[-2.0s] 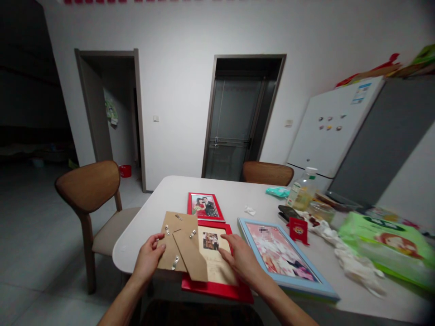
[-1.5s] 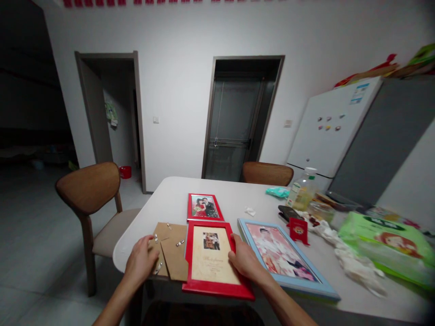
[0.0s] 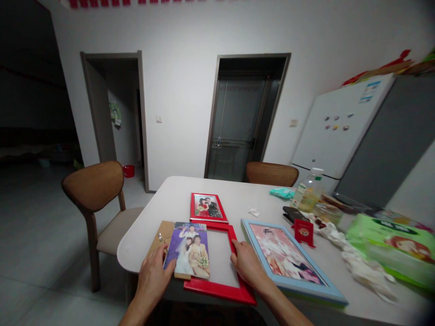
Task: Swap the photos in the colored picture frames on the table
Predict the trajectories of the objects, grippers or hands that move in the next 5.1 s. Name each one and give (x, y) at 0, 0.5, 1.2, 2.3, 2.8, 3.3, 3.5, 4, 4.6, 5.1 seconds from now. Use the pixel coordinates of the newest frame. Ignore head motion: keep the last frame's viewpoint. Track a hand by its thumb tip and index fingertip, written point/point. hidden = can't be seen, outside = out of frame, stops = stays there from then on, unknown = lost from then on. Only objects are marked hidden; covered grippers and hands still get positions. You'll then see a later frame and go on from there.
brown frame backing board: (162, 241) (162, 241) (162, 241) (162, 241) (168, 246) (201, 245) (215, 253) stops
purple wedding photo with cream back: (188, 250) (190, 249) (205, 240) (214, 256) (218, 255) (218, 255) hidden hidden hidden hidden
left hand: (171, 258)/(170, 247) (185, 273)/(187, 252) (195, 242)/(194, 233) (195, 286)/(195, 259) (159, 274)/(159, 252) (197, 278)/(195, 250) (211, 286)/(209, 260) (212, 294)/(208, 268) (210, 295)/(206, 265) (211, 295)/(206, 263)
right hand: (235, 252)/(232, 243) (213, 251)/(209, 236) (219, 239)/(214, 230) (226, 244)/(224, 232) (169, 273)/(171, 254) (221, 270)/(211, 251) (235, 278)/(226, 259) (229, 268)/(222, 256) (230, 252)/(225, 254) (217, 285)/(208, 284)

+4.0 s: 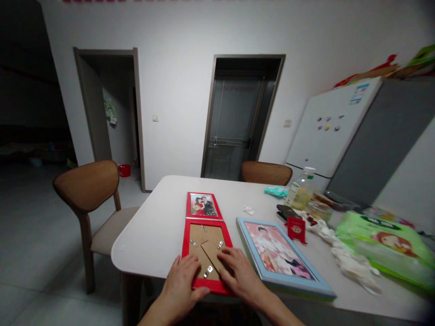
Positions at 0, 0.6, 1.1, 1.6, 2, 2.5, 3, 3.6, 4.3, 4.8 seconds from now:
larger red picture frame: (210, 253) (210, 254) (210, 253) (209, 252) (208, 252) (207, 252) (210, 256) (237, 235) (278, 246) (279, 249)
purple wedding photo with cream back: hidden hidden hidden hidden hidden hidden hidden (235, 231) (279, 247) (279, 247)
left hand: (206, 292)/(203, 267) (205, 294)/(201, 263) (205, 293)/(200, 262) (204, 295)/(201, 265) (204, 296)/(199, 263) (202, 298)/(196, 261) (203, 301)/(210, 269) (236, 242)/(217, 225) (250, 266)/(243, 245) (203, 254)/(201, 237)
right hand: (223, 266)/(216, 255) (224, 251)/(220, 252) (212, 283)/(203, 283) (197, 247)/(193, 246) (197, 246)/(192, 242) (204, 225)/(206, 227) (217, 222)/(214, 226) (250, 236)/(248, 226) (293, 239)/(285, 231) (206, 224)/(202, 214)

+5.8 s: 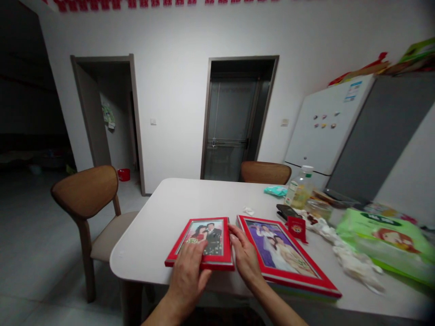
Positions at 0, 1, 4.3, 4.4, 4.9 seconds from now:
smaller red picture frame: (204, 242) (196, 249) hidden (210, 242) (199, 250)
brown frame backing board: hidden (194, 246) (196, 238) (189, 237) (150, 245)
photo of couple in red dress and suit: (205, 238) hidden hidden (202, 247) (202, 247)
left hand: (203, 270)/(208, 245) (181, 277)/(172, 256) unknown
right hand: (232, 234)/(228, 223) (205, 270)/(195, 257) (202, 240)/(196, 232) (196, 239)/(191, 231) (221, 251)/(220, 237)

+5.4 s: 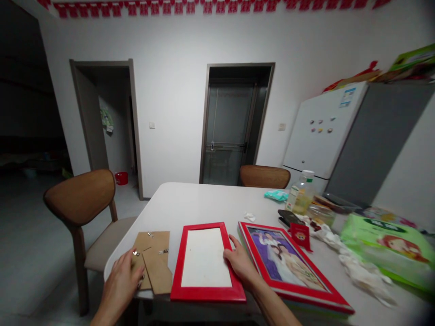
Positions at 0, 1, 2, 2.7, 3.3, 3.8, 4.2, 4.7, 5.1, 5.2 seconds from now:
smaller red picture frame: (206, 259) (206, 267) stops
brown frame backing board: (151, 261) (140, 262) (140, 262) (140, 262) (140, 262) (140, 262) (146, 259) (183, 262) (208, 261) (207, 260)
photo of couple in red dress and suit: (206, 257) (173, 260) (175, 259) (193, 250) (212, 260) (207, 264) (206, 259) (206, 259) hidden hidden
left hand: (140, 262)/(135, 248) (154, 272)/(154, 258) (170, 295)/(181, 268) (190, 266)/(190, 252) (198, 303)/(201, 275) (183, 301)/(188, 273) (131, 297)/(138, 271) (180, 289)/(185, 265) (207, 293)/(207, 275) (206, 292)/(206, 276)
right hand: (225, 252)/(227, 233) (228, 258)/(225, 244) (191, 257)/(191, 241) (213, 243)/(209, 235) (224, 245)/(219, 239) (216, 246)/(220, 235) (146, 298)/(152, 274) (207, 282)/(199, 263) (227, 282)/(219, 265) (226, 281)/(218, 265)

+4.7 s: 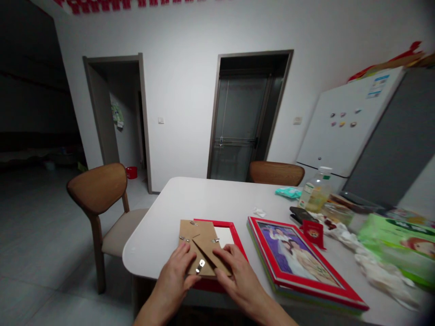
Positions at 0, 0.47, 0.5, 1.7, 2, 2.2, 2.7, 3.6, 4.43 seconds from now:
smaller red picture frame: (220, 251) (220, 251) (220, 251) (217, 251) (216, 252) (215, 251) (209, 250) (224, 221) (335, 232)
brown frame backing board: (200, 247) (220, 250) (219, 249) (212, 247) (212, 247) (212, 247) (212, 247) (215, 226) hidden
photo of couple in red dress and suit: (224, 237) hidden hidden hidden hidden hidden hidden hidden (320, 234)
left hand: (193, 274)/(197, 253) (217, 280)/(217, 264) (217, 278)/(217, 264) (210, 287)/(208, 267) (210, 287)/(208, 271) (207, 286)/(208, 261) (205, 291)/(205, 263) (209, 257)/(206, 243) (305, 265)/(292, 267)
right hand: (219, 269)/(210, 251) (237, 271)/(229, 256) (236, 271)/(228, 255) (218, 280)/(211, 272) (217, 283)/(211, 276) (206, 254)/(200, 246) (204, 234)/(202, 237) (240, 233)/(235, 229) (330, 242)/(313, 231)

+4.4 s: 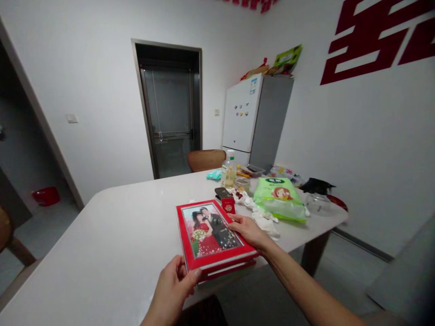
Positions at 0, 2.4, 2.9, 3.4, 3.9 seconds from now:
larger red picture frame: (224, 267) (170, 209) (165, 225) (153, 234) hidden
smaller red picture frame: (211, 232) (165, 205) (164, 206) (152, 214) (134, 218)
photo of couple in red dress and suit: (211, 229) hidden (162, 204) (152, 213) (135, 215)
light blue picture frame: hidden (172, 205) (160, 232) (150, 238) hidden
green picture frame: hidden (173, 207) (160, 235) (151, 242) hidden
right hand: (227, 226)/(219, 218) (157, 220)/(165, 211) (168, 213)/(172, 208) (161, 226)/(167, 199) (146, 226)/(151, 200)

